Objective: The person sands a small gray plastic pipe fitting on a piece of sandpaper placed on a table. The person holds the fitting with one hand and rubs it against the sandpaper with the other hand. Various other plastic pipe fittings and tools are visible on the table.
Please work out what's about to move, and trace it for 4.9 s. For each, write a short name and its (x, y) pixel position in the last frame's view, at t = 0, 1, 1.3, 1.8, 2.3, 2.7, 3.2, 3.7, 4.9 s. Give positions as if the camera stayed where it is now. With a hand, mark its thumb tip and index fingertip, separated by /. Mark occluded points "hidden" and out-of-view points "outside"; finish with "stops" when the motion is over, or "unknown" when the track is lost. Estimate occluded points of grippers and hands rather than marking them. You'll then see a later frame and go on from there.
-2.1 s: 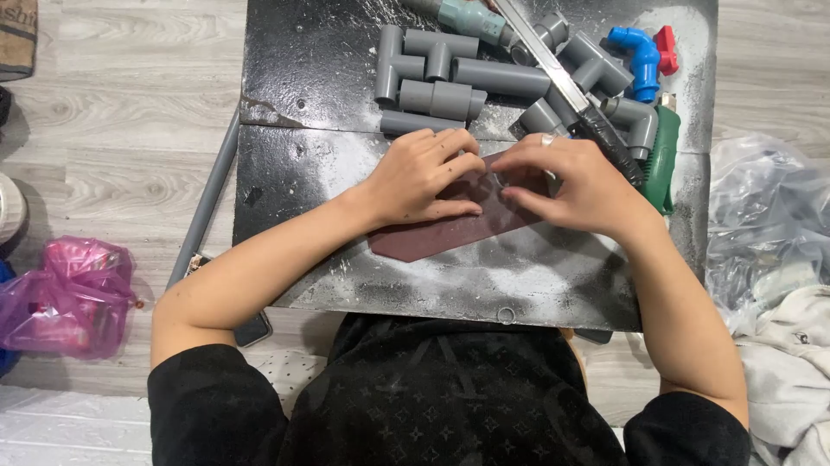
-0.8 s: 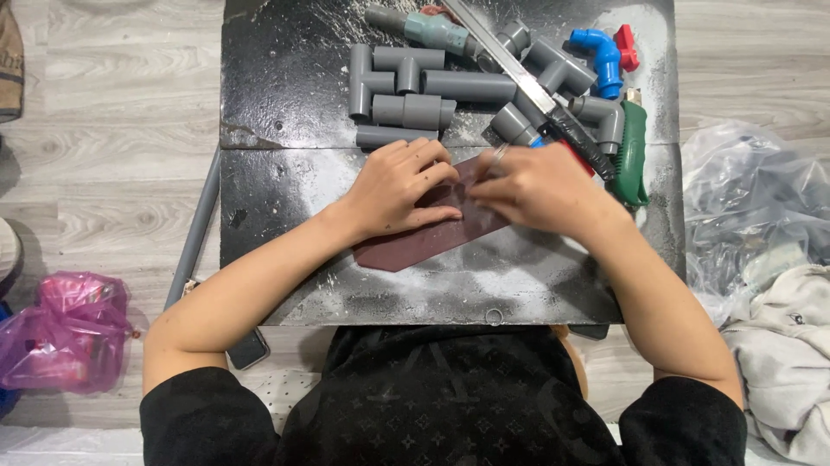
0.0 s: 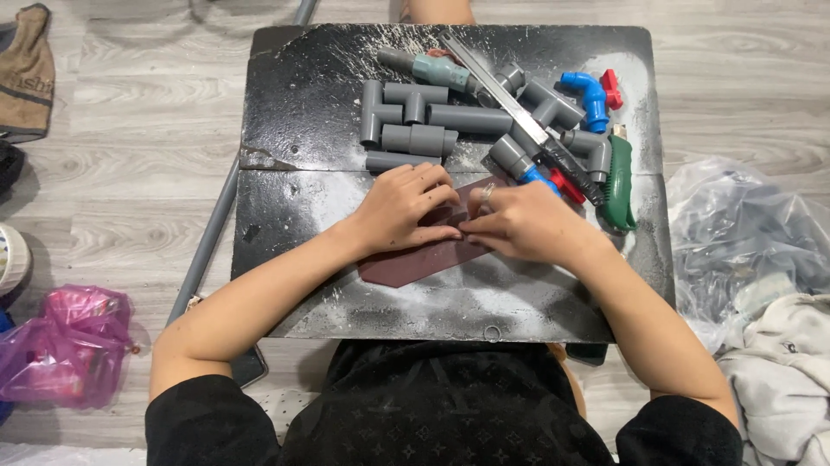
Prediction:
right hand: (465, 237)/(465, 231) (473, 229)/(470, 226) (474, 225)/(476, 221) (468, 237)/(470, 237) (494, 217)/(488, 216) (486, 224)/(479, 221) (485, 230)/(482, 229) (479, 232)/(477, 231) (485, 223)/(484, 222)

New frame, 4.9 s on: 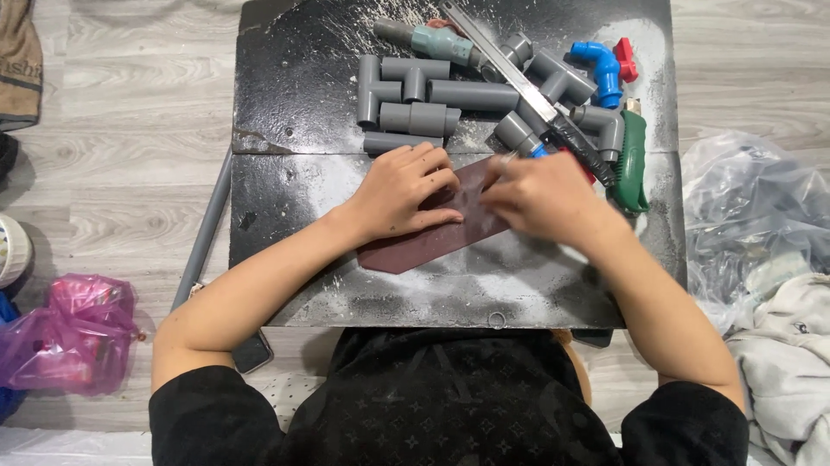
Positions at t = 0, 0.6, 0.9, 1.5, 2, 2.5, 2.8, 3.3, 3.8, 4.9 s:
right hand: (491, 202)/(490, 201) (498, 199)/(499, 196) (497, 193)/(499, 192) (476, 221)/(477, 221) (481, 206)/(487, 204) (469, 230)/(473, 232) (476, 221)/(479, 221) (485, 206)/(492, 205) (482, 207)/(490, 205) (489, 210)/(498, 205)

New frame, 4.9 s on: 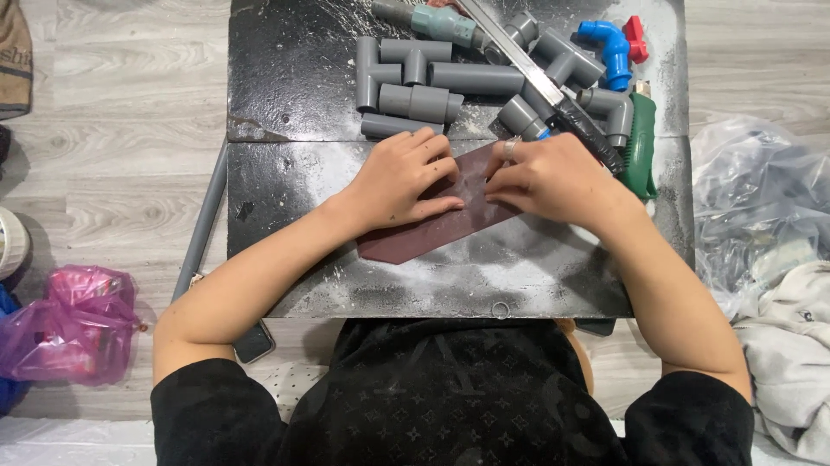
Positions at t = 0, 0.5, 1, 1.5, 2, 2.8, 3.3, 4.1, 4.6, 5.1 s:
right hand: (490, 197)/(499, 192) (474, 218)/(480, 217) (485, 198)/(494, 194) (491, 207)/(495, 190) (503, 207)/(494, 192) (497, 195)/(494, 185) (511, 196)/(495, 182) (506, 175)/(478, 137) (503, 176)/(486, 170) (502, 181)/(489, 187)

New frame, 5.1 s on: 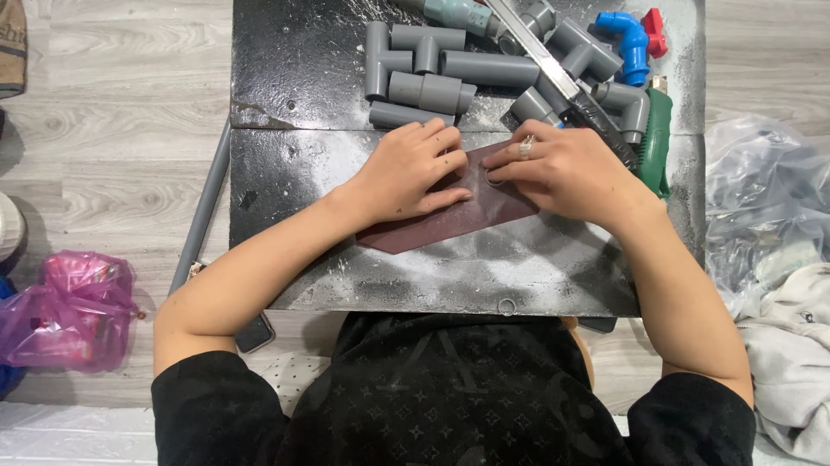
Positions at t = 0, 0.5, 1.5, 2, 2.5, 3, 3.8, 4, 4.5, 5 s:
right hand: (511, 172)/(497, 179) (510, 178)/(496, 189) (506, 179)/(509, 177) (490, 204)/(488, 206) (503, 190)/(499, 189) (490, 212)/(486, 211) (500, 194)/(499, 194) (501, 189)/(502, 191) (478, 221)/(480, 223) (498, 195)/(502, 193)

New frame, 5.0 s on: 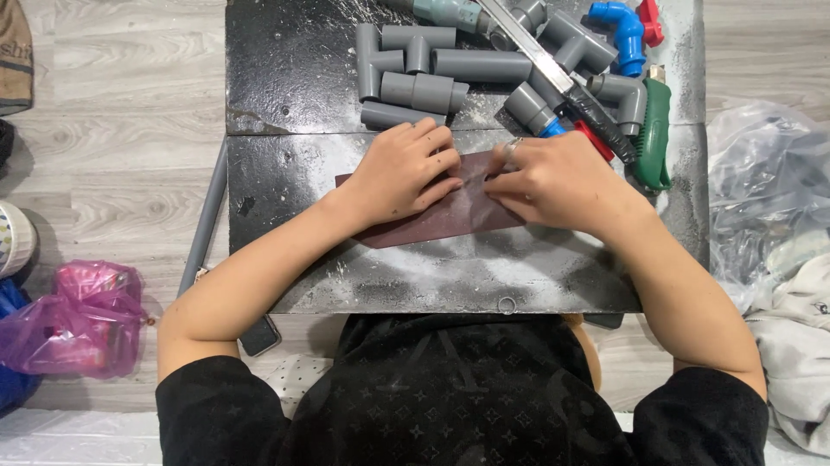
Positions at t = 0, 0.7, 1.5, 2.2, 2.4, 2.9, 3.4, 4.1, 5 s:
right hand: (497, 194)/(501, 191) (489, 211)/(495, 204) (492, 221)/(494, 219) (495, 209)/(501, 204) (481, 229)/(488, 225) (500, 202)/(498, 195) (483, 227)/(493, 223) (494, 206)/(497, 206) (478, 217)/(490, 221)

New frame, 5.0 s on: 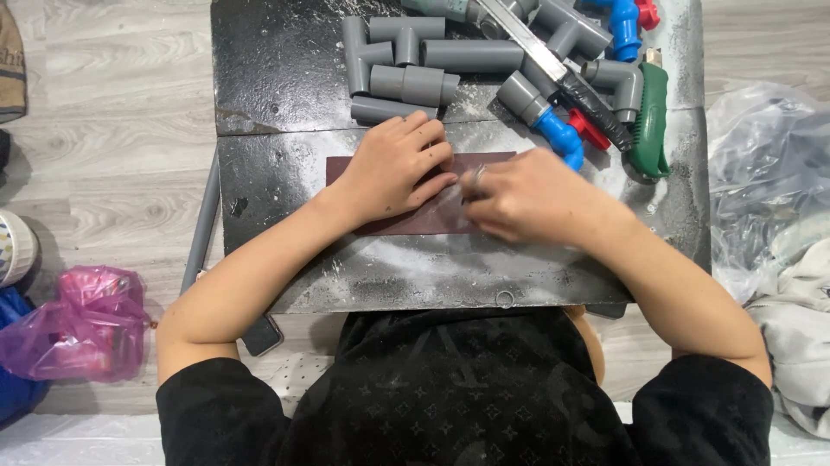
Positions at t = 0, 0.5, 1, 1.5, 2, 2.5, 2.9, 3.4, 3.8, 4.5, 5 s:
right hand: (474, 211)/(486, 214) (485, 205)/(484, 200) (468, 214)/(481, 212) (477, 195)/(489, 195) (471, 217)/(479, 215) (485, 191)/(493, 186) (479, 200)/(487, 197) (466, 217)/(473, 217) (470, 217)/(475, 212) (475, 209)/(480, 204) (474, 211)/(477, 206)

